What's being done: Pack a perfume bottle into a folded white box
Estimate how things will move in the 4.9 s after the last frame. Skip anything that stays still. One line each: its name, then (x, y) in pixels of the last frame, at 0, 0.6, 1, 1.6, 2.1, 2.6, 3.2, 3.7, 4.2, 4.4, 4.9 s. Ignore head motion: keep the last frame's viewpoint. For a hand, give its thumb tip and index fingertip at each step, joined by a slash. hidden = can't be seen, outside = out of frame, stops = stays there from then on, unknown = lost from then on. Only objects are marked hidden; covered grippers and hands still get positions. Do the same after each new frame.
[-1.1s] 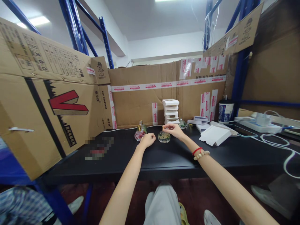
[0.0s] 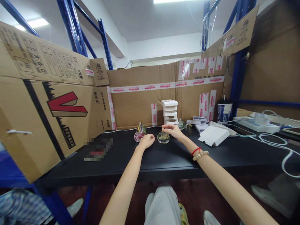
gold bottle cap: (189, 127) (189, 127) (189, 127) (189, 127) hidden hidden hidden (163, 126) stops
right hand: (162, 130)/(161, 127) (162, 131)/(161, 127) (162, 131)/(161, 128) (169, 123)/(169, 128) (185, 130)/(186, 122) (185, 131)/(188, 125) (187, 127)/(187, 125) (164, 124)/(165, 121) (165, 125)/(167, 128) (165, 125)/(167, 129) (162, 133)/(165, 128)

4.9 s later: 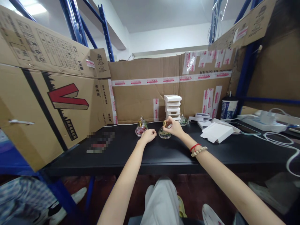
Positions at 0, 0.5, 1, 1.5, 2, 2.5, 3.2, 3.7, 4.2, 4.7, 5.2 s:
yellow-green glass perfume bottle: (164, 133) (164, 133) (164, 133) (164, 133) (163, 129) (155, 128) (154, 128) (155, 128) (155, 128) (152, 126) (153, 126)
gold bottle cap: (165, 124) (164, 124) (165, 124) (165, 125) (163, 121) (155, 122) (155, 121) (155, 121) (156, 120) (153, 120) (152, 120)
left hand: (154, 134)/(156, 135) (155, 134)/(156, 135) (155, 134)/(157, 136) (155, 132)/(157, 134) (156, 131)/(156, 131) (157, 132)/(160, 132) (154, 129)/(154, 125) (154, 130)/(155, 132) (157, 133)/(160, 126) (157, 134)/(158, 135) (156, 133)/(157, 135)
right hand: (164, 128)/(167, 124) (164, 124)/(164, 122) (165, 121)/(163, 122) (162, 132)/(162, 123) (165, 131)/(166, 124) (164, 136)/(158, 128) (165, 133)/(161, 128) (164, 133)/(161, 124) (166, 134)/(160, 124) (162, 135)/(157, 126) (181, 117)/(180, 113)

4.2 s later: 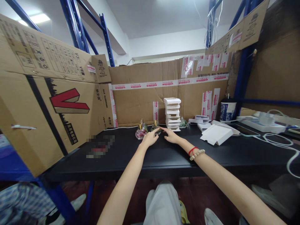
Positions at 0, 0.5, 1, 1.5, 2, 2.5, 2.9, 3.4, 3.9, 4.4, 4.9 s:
green glass perfume bottle: (183, 124) (183, 124) (183, 124) (183, 124) (183, 123) (184, 125) (185, 127) (185, 130) (178, 135) (165, 138) (165, 137)
left hand: (157, 136)/(160, 128) (157, 137)/(158, 138) stops
right hand: (166, 137)/(161, 127) (162, 138)/(157, 129) (181, 120)/(180, 115) (181, 128)/(184, 118) (181, 126)/(184, 118) (183, 125)/(185, 123) (186, 127)/(186, 122) (186, 120)/(186, 125) (175, 122)/(178, 127) (160, 132)/(163, 133) (184, 129)/(186, 125)

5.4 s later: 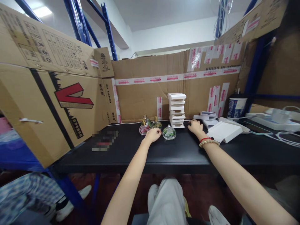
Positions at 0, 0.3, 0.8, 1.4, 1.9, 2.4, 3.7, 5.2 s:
small silver spray nozzle: hidden hidden (187, 109) (169, 124) stops
left hand: (160, 132)/(161, 134) (160, 133)/(161, 134) (160, 132)/(161, 134) (160, 133)/(161, 134) (159, 133)/(161, 134) (159, 132)/(161, 134) (160, 133)/(161, 135) (169, 132)/(163, 132)
right hand: (189, 126)/(189, 123) (191, 126)/(189, 126) (188, 110)/(187, 109) (169, 124)/(167, 122) (168, 126)/(167, 124) (169, 122)/(165, 118) (170, 120)/(165, 119) (169, 122)/(166, 119)

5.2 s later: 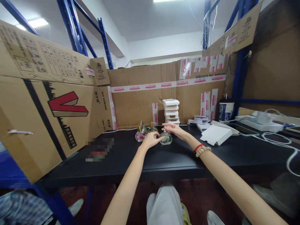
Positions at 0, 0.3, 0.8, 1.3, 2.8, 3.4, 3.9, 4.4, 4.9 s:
silver bottle cap: (188, 127) (188, 127) (188, 127) hidden hidden (182, 116) (165, 127) stops
left hand: (165, 137)/(159, 138) (165, 137)/(159, 141) (163, 134)/(158, 143) (160, 132)/(158, 143) stops
right hand: (165, 127)/(162, 125) (165, 128)/(162, 125) (164, 129)/(162, 127) (187, 119)/(183, 120) (184, 130)/(184, 125) (184, 112)/(182, 113) (164, 124)/(162, 124) (165, 123)/(163, 127) (164, 123)/(162, 127)

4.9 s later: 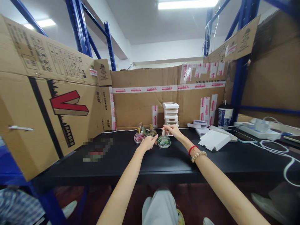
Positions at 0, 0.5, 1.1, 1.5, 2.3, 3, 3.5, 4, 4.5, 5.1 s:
green glass perfume bottle: (164, 141) (164, 142) (157, 138) (152, 136) stops
silver bottle cap: (164, 132) (163, 133) (156, 131) (151, 128) stops
folded white box: (200, 122) (200, 122) (200, 122) (200, 122) (200, 122) (200, 122) (201, 123) (203, 121) (187, 107) (191, 122)
left hand: (158, 135)/(155, 146) (161, 135)/(157, 141) (157, 139)/(153, 136) (152, 136)/(150, 133) (156, 141)/(154, 146) stops
right hand: (164, 126)/(161, 130) (162, 127)/(161, 131) (159, 139)/(158, 133) (159, 143)/(156, 135) (166, 136)/(164, 135) (187, 129)/(190, 125) (190, 129)/(192, 125) (190, 127)/(197, 122) (188, 117)/(195, 108) (186, 124)/(187, 120)

